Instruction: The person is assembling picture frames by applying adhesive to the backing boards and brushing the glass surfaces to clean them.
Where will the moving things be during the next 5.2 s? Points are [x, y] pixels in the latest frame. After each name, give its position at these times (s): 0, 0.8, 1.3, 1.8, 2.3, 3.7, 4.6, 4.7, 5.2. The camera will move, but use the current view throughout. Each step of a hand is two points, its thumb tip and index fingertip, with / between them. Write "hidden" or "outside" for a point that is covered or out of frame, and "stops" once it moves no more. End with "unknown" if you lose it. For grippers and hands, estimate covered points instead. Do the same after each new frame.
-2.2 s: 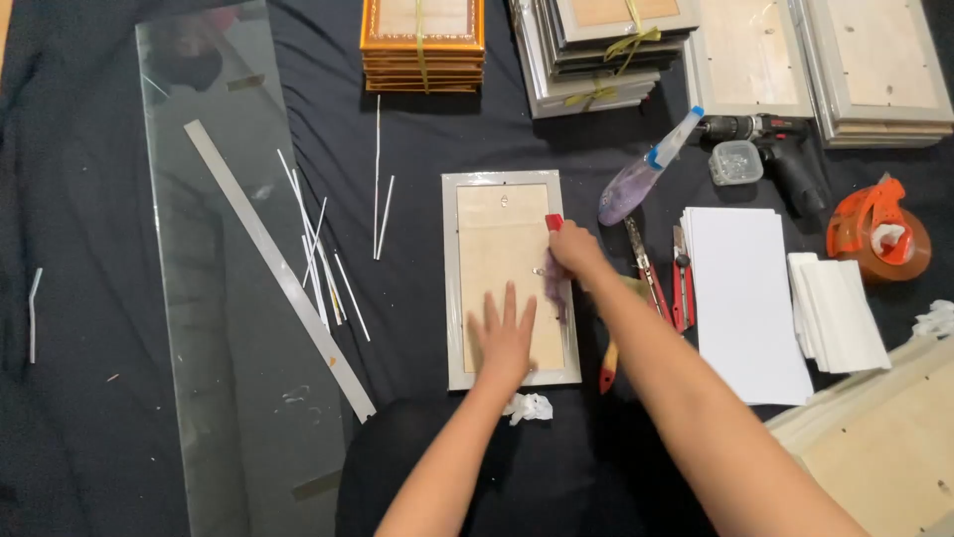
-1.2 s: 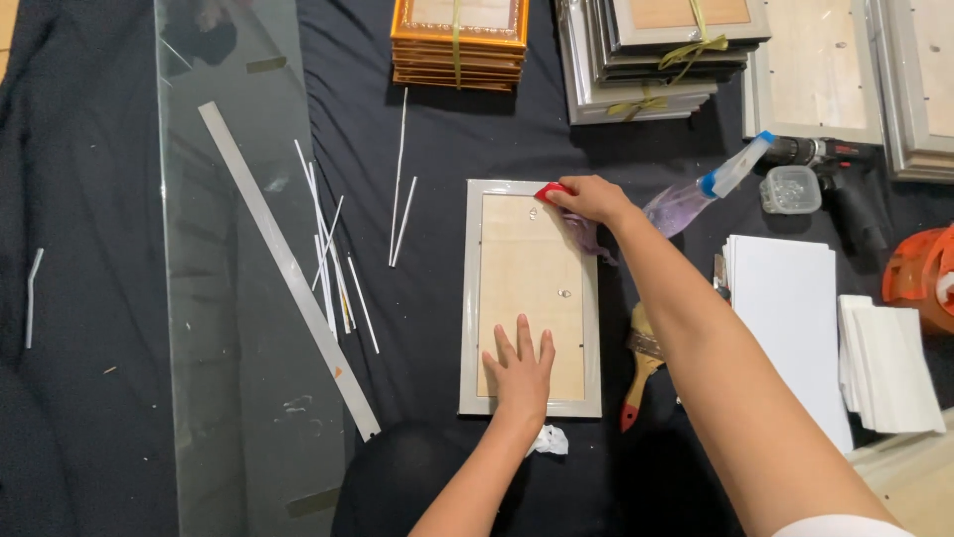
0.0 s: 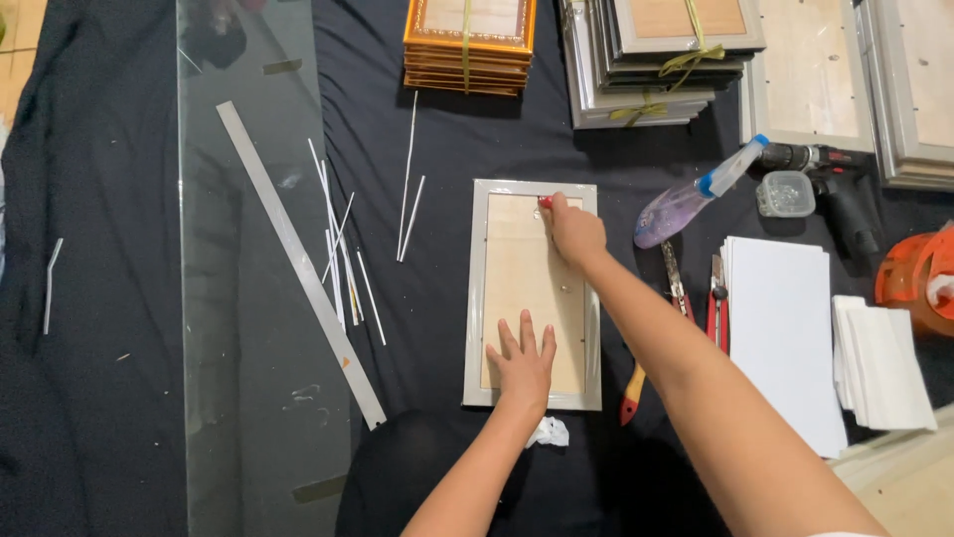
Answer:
red utility knife with purple strap: [552, 207] [499, 265] [490, 259] [486, 257] [490, 257] [507, 250] [504, 361] [491, 366] [486, 354]
left hand: [519, 391]/[545, 329] [545, 393]/[539, 343] [558, 423]/[543, 343] [555, 421]/[538, 342] [556, 416]/[540, 342] [549, 413]/[546, 330] [474, 349]/[483, 317] [473, 345]/[483, 318] [488, 323]/[478, 314]
right hand: [545, 212]/[559, 212] [491, 277]/[512, 259] [484, 272]/[498, 264] [480, 265]/[493, 260] [483, 259]/[493, 260] [506, 250]/[514, 255] [498, 370]/[508, 348] [486, 379]/[496, 352] [480, 369]/[494, 349]

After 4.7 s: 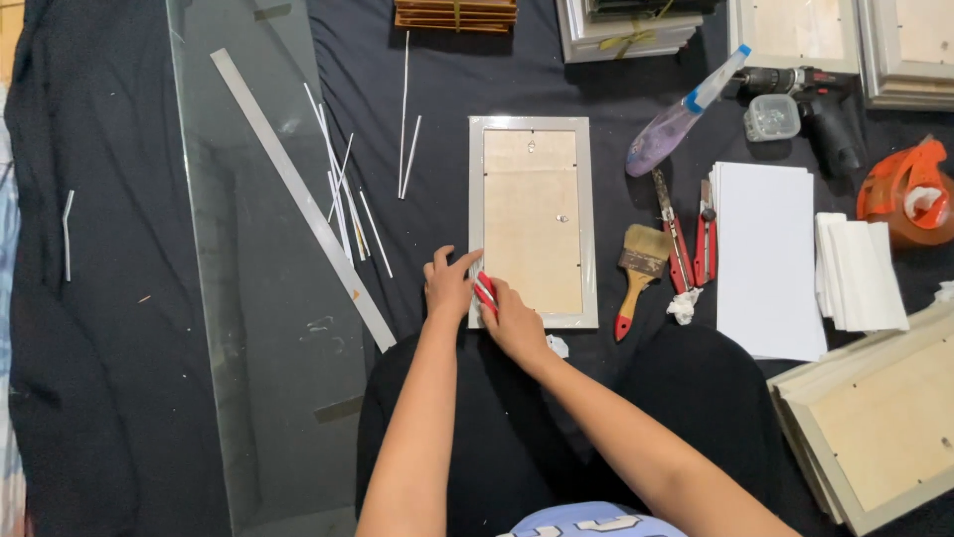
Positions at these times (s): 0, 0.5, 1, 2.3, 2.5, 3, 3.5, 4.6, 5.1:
grey picture frame with plywood backing: [532, 221] [532, 219] [534, 219] [531, 219] [534, 219] [523, 217] [525, 211] [538, 236] [699, 280]
red utility knife with purple strap: [487, 294] [482, 286] [486, 285] [504, 276] [499, 275] [485, 274] [631, 240] [658, 252] [658, 252]
left hand: [470, 279]/[479, 253] [484, 256]/[474, 250] [471, 274]/[488, 256] [477, 279]/[484, 255] [478, 280]/[485, 254] [479, 285]/[478, 252] [482, 276]/[454, 256] [529, 302]/[518, 287] [600, 342]/[612, 344]
right hand: [483, 305]/[492, 281] [478, 299]/[490, 281] [481, 294]/[493, 285] [502, 276]/[510, 284] [499, 280]/[507, 283] [484, 285]/[493, 282] [630, 263]/[646, 232] [615, 258]/[612, 282] [803, 353]/[772, 353]

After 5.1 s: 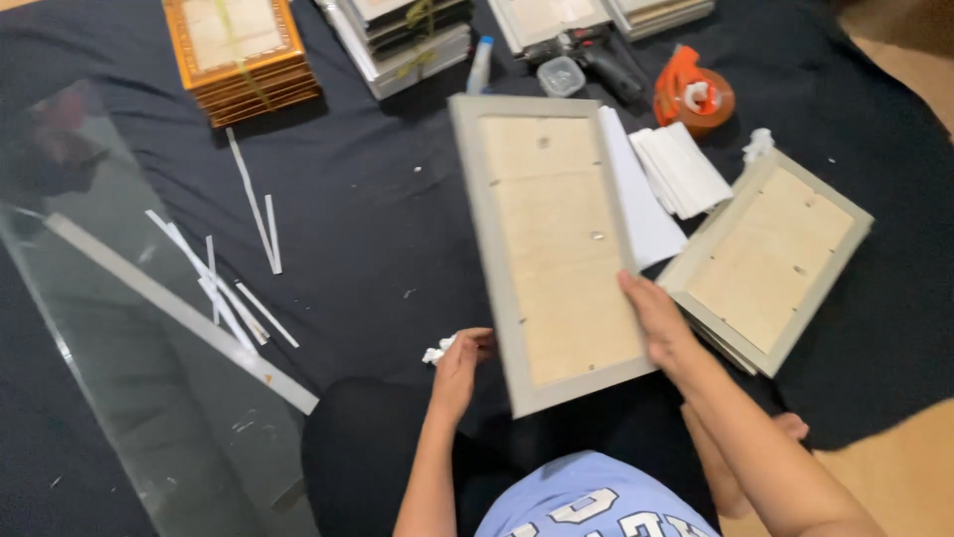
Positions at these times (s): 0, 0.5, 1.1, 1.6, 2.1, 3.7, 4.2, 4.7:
grey picture frame with plywood backing: [559, 251] [771, 254] [752, 260] [757, 265] [757, 268] [799, 272] stops
plastic-wrapped grey picture frame: [656, 7] [656, 7] hidden hidden hidden outside outside outside
left hand: [470, 339]/[489, 336] [482, 365]/[473, 357] [483, 362]/[477, 358] [483, 362]/[476, 359] [490, 346]/[482, 338] unknown
right hand: [624, 277]/[611, 286] [818, 299]/[808, 309] [800, 302]/[792, 323] [802, 309]/[811, 313] [793, 311]/[808, 319] [661, 8]/[653, 26] outside/[634, 14] [700, 17]/[691, 27]

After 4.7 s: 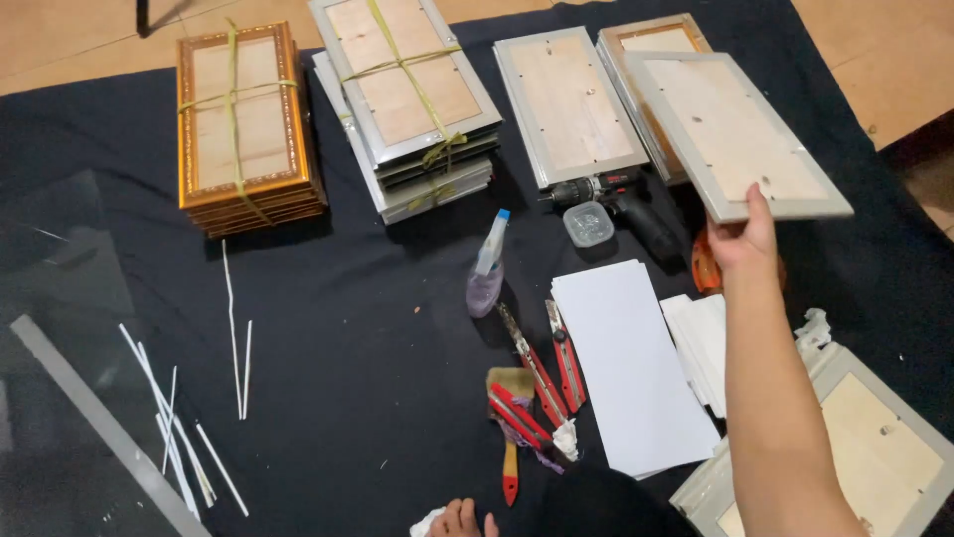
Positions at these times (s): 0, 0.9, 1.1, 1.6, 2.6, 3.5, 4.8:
plastic-wrapped grey picture frame: [733, 134] [347, 465] [351, 468] [381, 404] [383, 403] [374, 432] [383, 431]
red utility knife with purple strap: [519, 419] [519, 419] [519, 419] [519, 419] [512, 387] [453, 468] [439, 322]
crumpled white tissue: [429, 524] [429, 524] [424, 532] outside outside stops
left hand: [492, 514]/[470, 494] outside/[319, 515] outside/[316, 498] [335, 461]/[337, 451] [364, 494]/[319, 458] [384, 466]/[422, 454] outside/[416, 467]
right hand: [757, 187]/[745, 188] outside/[414, 524] outside/[389, 522] outside [506, 420]/[525, 393] [456, 513]/[462, 514] [425, 341]/[428, 313]

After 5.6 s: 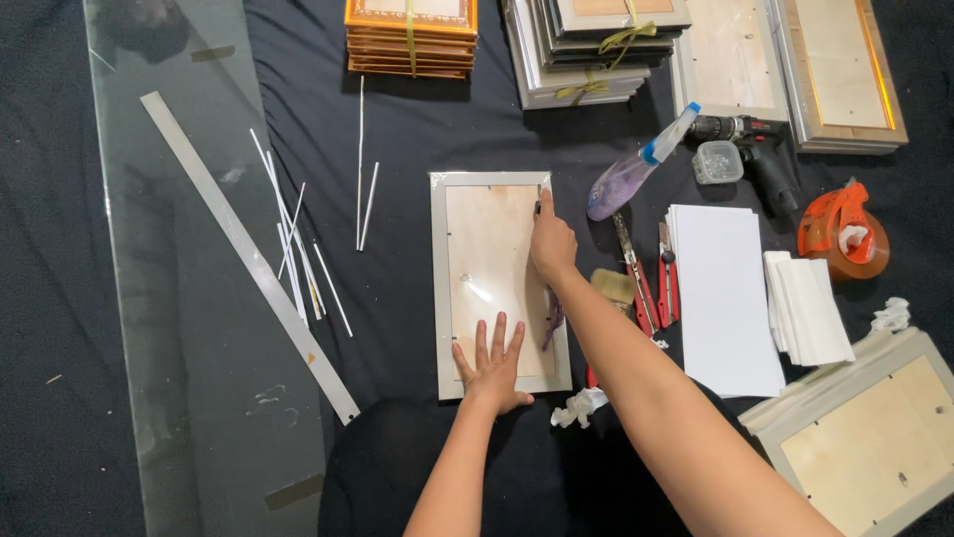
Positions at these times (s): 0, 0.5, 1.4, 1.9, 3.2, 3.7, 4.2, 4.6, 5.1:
red utility knife with purple strap: [540, 213] [541, 213] [545, 244] [545, 254] [548, 268] [548, 278] [553, 311] [558, 332] [558, 336]
right hand: [540, 216]/[547, 192] [544, 217]/[549, 190] [549, 245]/[552, 224] [552, 258]/[554, 237] [554, 273]/[555, 250] [556, 286]/[557, 259] [562, 315]/[561, 290] [568, 341]/[566, 313] [560, 347]/[562, 321]

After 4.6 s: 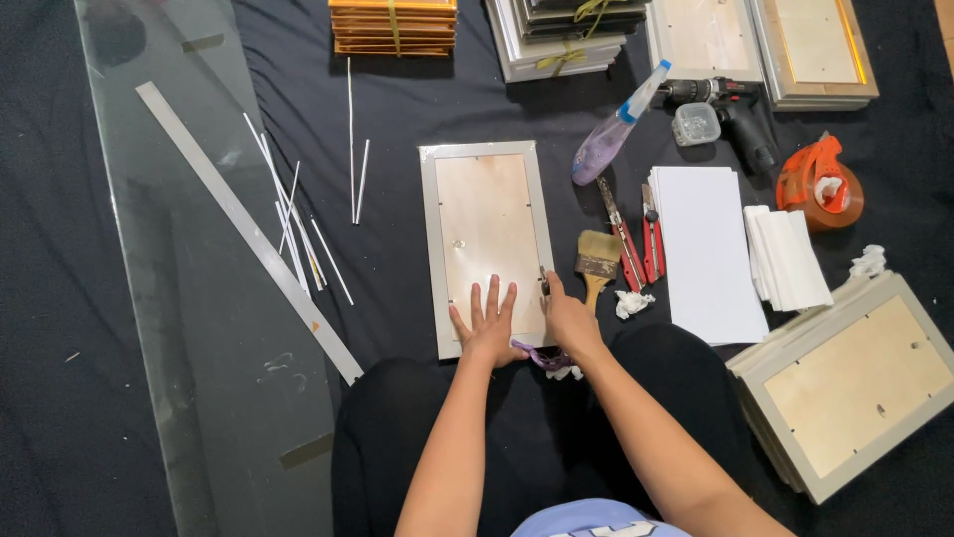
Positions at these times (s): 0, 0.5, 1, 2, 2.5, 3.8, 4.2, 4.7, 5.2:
red utility knife with purple strap: [546, 289] [546, 293] [542, 299] [545, 302] [543, 306] [556, 351] [559, 346] [482, 329] [478, 327]
left hand: [525, 353]/[510, 286] [523, 353]/[509, 286] [524, 352]/[510, 285] [477, 349]/[459, 286] [481, 350]/[462, 289] [482, 352]/[462, 290] [481, 349]/[463, 289] [433, 329]/[419, 322] [434, 332]/[419, 327]
right hand: [557, 300]/[554, 274] [549, 305]/[551, 282] [547, 312]/[549, 283] [552, 313]/[550, 287] [545, 314]/[550, 291] [563, 356]/[558, 330] [561, 357]/[559, 333] [488, 334]/[480, 325] [487, 331]/[472, 321]

